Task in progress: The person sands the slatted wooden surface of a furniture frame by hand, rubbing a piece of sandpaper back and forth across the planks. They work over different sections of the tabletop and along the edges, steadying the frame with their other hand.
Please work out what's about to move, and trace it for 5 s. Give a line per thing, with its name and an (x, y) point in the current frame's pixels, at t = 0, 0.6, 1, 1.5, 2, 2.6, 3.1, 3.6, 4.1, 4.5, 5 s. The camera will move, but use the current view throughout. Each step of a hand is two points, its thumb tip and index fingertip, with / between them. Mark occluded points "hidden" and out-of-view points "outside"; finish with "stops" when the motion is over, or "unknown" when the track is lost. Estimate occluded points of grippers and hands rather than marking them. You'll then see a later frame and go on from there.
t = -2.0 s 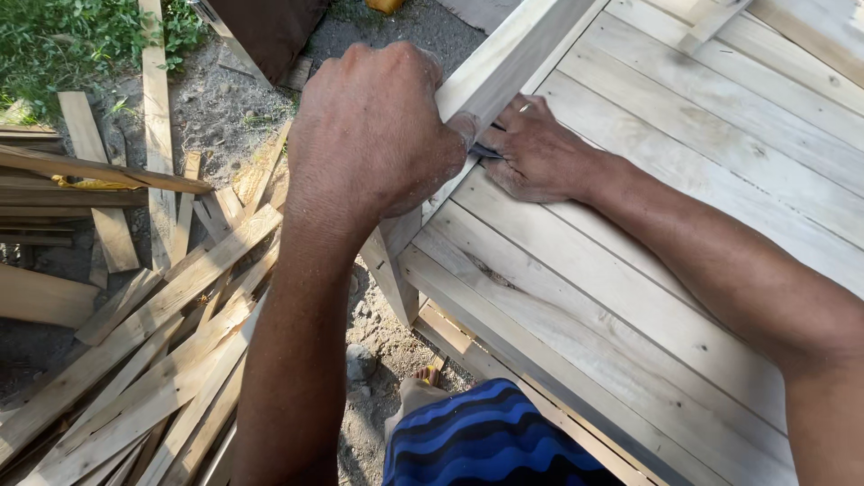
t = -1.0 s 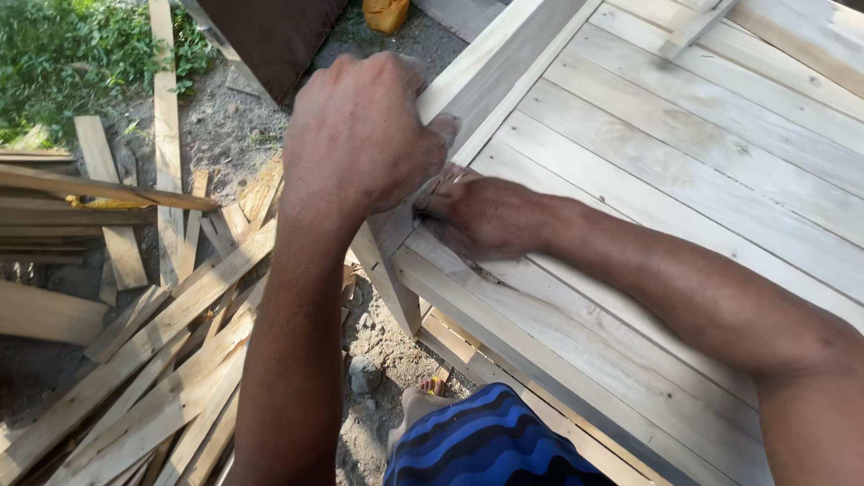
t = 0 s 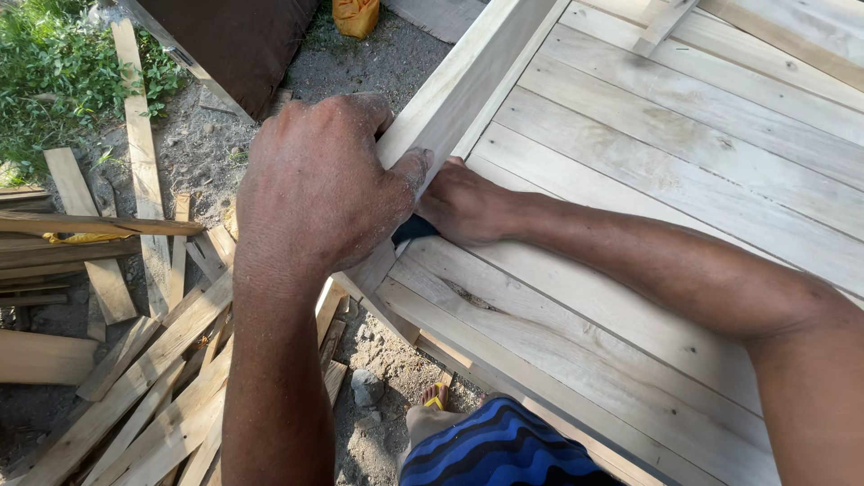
black sandpaper piece: (414, 228) (430, 237) (419, 259) (437, 231) (436, 227) (450, 178) (541, 172) (626, 166) (602, 146) (661, 170) (634, 147)
left hand: (427, 164)/(382, 151) (424, 158)/(386, 147) (422, 163)/(382, 150) (416, 170)/(383, 150) (419, 163)/(383, 149) (424, 163)/(387, 151) (426, 164)/(387, 147) (459, 134)/(429, 111) (593, 311)/(573, 241) (590, 315)/(571, 250) (592, 320)/(578, 258)
right hand: (415, 207)/(405, 212) (420, 199)/(411, 182) (419, 219)/(425, 207) (414, 186)/(411, 174) (413, 192)/(415, 188) (407, 188)/(396, 183) (394, 203)/(400, 194) (604, 163)/(634, 134) (599, 131)/(631, 134) (669, 140)/(686, 151) (665, 137)/(678, 142)

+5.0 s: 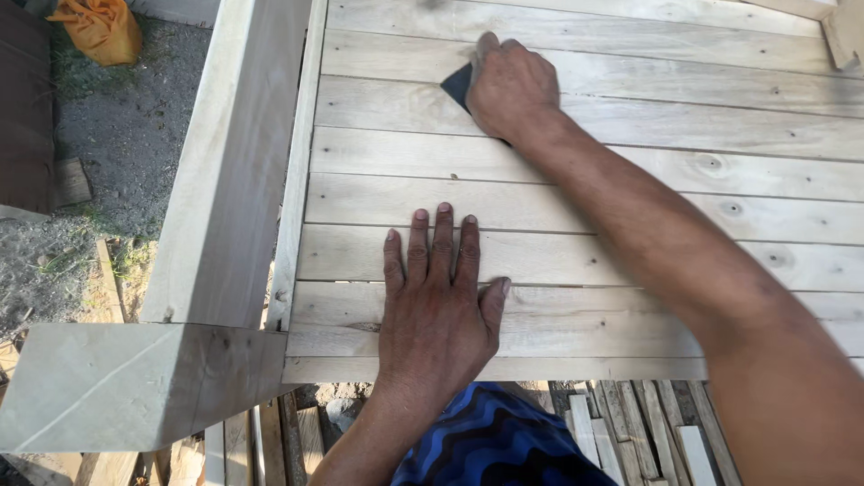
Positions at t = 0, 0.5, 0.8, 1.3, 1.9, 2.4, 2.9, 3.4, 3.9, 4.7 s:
black sandpaper piece: (462, 89) (484, 136) (457, 66) (444, 106) (445, 117) (462, 84) (451, 89) (465, 134) (454, 105) (507, 100)
left hand: (502, 280)/(464, 224) (500, 280)/(464, 225) (500, 275)/(461, 217) (502, 290)/(467, 230) (502, 296)/(467, 237) (506, 293)/(471, 234) stops
right hand: (484, 69)/(497, 69) (503, 99)/(512, 99) (486, 56)/(495, 57) (472, 91)/(481, 68) (478, 108)/(486, 100) (495, 88)/(504, 80) (483, 85)/(495, 78) (482, 97)/(496, 96) (480, 88)/(491, 83) (521, 87)/(538, 88)

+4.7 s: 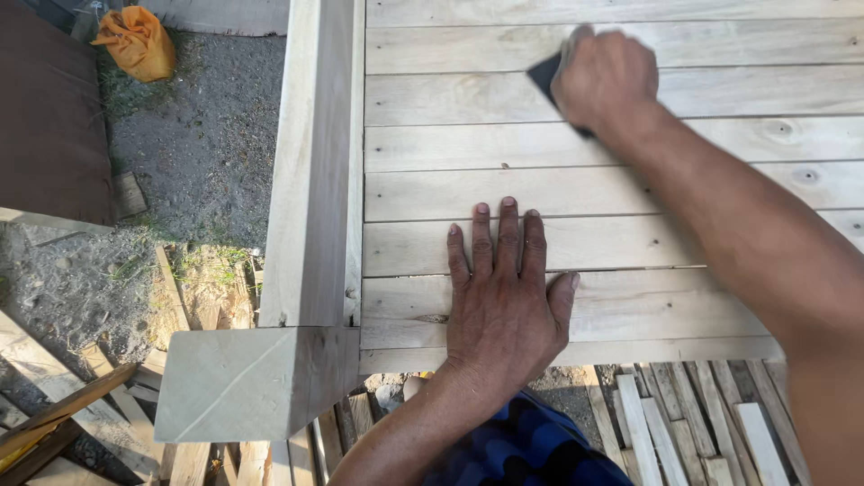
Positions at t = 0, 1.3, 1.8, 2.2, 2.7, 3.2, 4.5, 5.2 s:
black sandpaper piece: (547, 78) (521, 75) (517, 43) (508, 64) (509, 67) (476, 51) (575, 73) (491, 111)
left hand: (571, 276)/(526, 221) (575, 265)/(526, 206) (567, 272)/(523, 218) (569, 273)/(524, 218) (570, 270)/(528, 214) (568, 271)/(527, 216) (572, 275)/(525, 218) (599, 281)/(559, 218)
right hand: (562, 64)/(578, 63) (544, 62)/(562, 51) (553, 43)/(565, 40) (548, 52)/(557, 40) (521, 58)/(536, 57) (495, 49)/(508, 47) (612, 67)/(625, 48) (480, 72)/(497, 73)

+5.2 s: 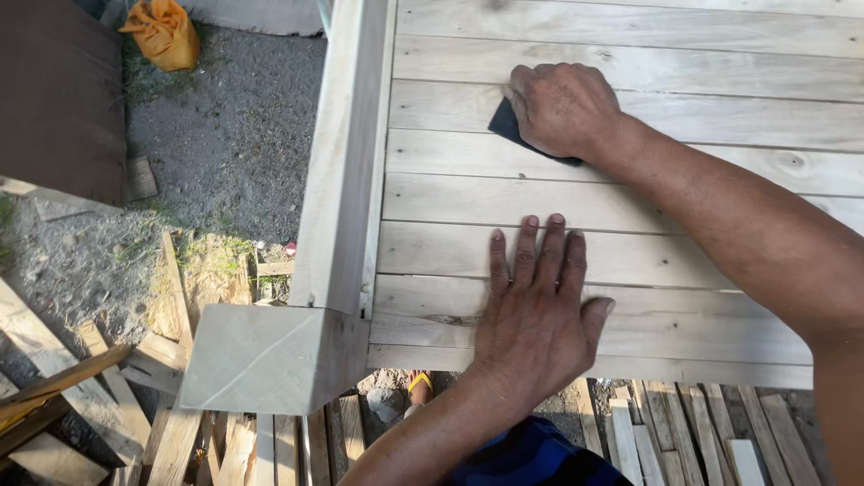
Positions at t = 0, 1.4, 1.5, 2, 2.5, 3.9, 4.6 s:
black sandpaper piece: (510, 126) (472, 104) (467, 100) (469, 127) (493, 122) (474, 112) (585, 221)
left hand: (607, 300)/(571, 235) (581, 278)/(528, 221) (581, 279)/(528, 221) (589, 277)/(528, 219) (597, 269)/(538, 210) (560, 255)/(492, 212) (631, 285)/(585, 192)
right hand: (503, 87)/(520, 89) (502, 89)/(504, 88) (502, 87)/(506, 87) (499, 102)/(500, 98) (516, 93)/(519, 68) (500, 104)/(508, 105) (600, 191)/(613, 188)

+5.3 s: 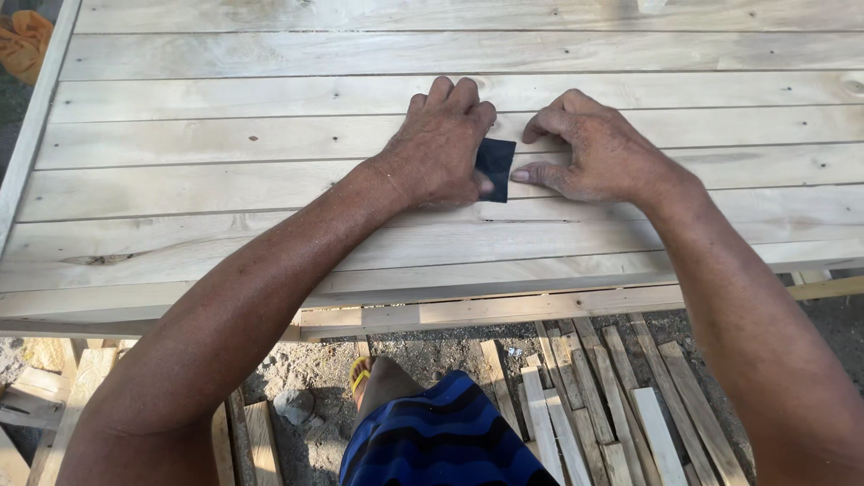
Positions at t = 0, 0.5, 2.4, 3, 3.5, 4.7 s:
black sandpaper piece: (494, 169) (448, 97) (390, 15) (433, 43) (381, 36) (425, 54)
left hand: (487, 200)/(481, 131) (455, 83)/(426, 70) (384, 27)/(384, 1) (403, 32)/(404, 35) (438, 47)/(432, 42) (399, 48)/(403, 39)
right hand: (520, 180)/(536, 139) (531, 103)/(550, 105) (561, 106)/(575, 111) (567, 105)/(586, 113) (557, 105)/(572, 113) (552, 105)/(570, 115)

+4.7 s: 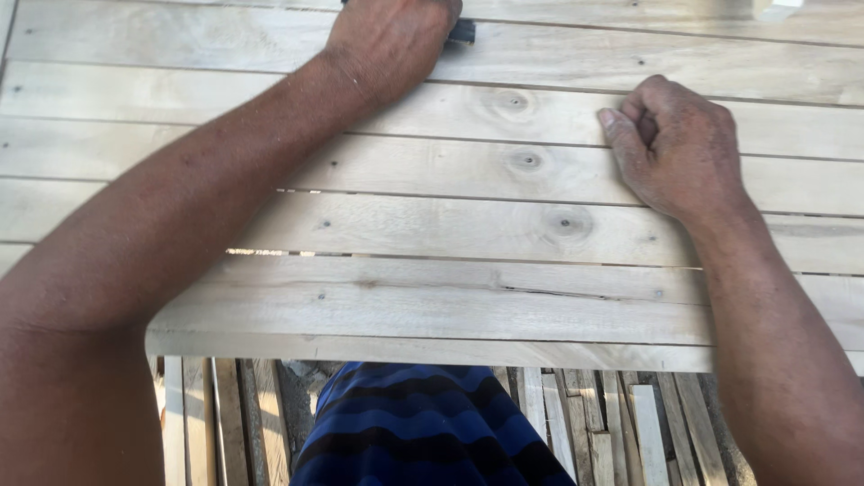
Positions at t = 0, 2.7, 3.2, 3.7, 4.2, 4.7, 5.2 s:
black sandpaper piece: (460, 31) (190, 2) outside outside (482, 12) outside (616, 8)
left hand: (428, 21)/(434, 9) (156, 24)/(166, 2) outside outside outside outside outside
right hand: (608, 119)/(629, 134) (211, 14)/(189, 3) (258, 10)/outside (282, 10)/outside (450, 22)/(448, 4) outside (572, 17)/outside

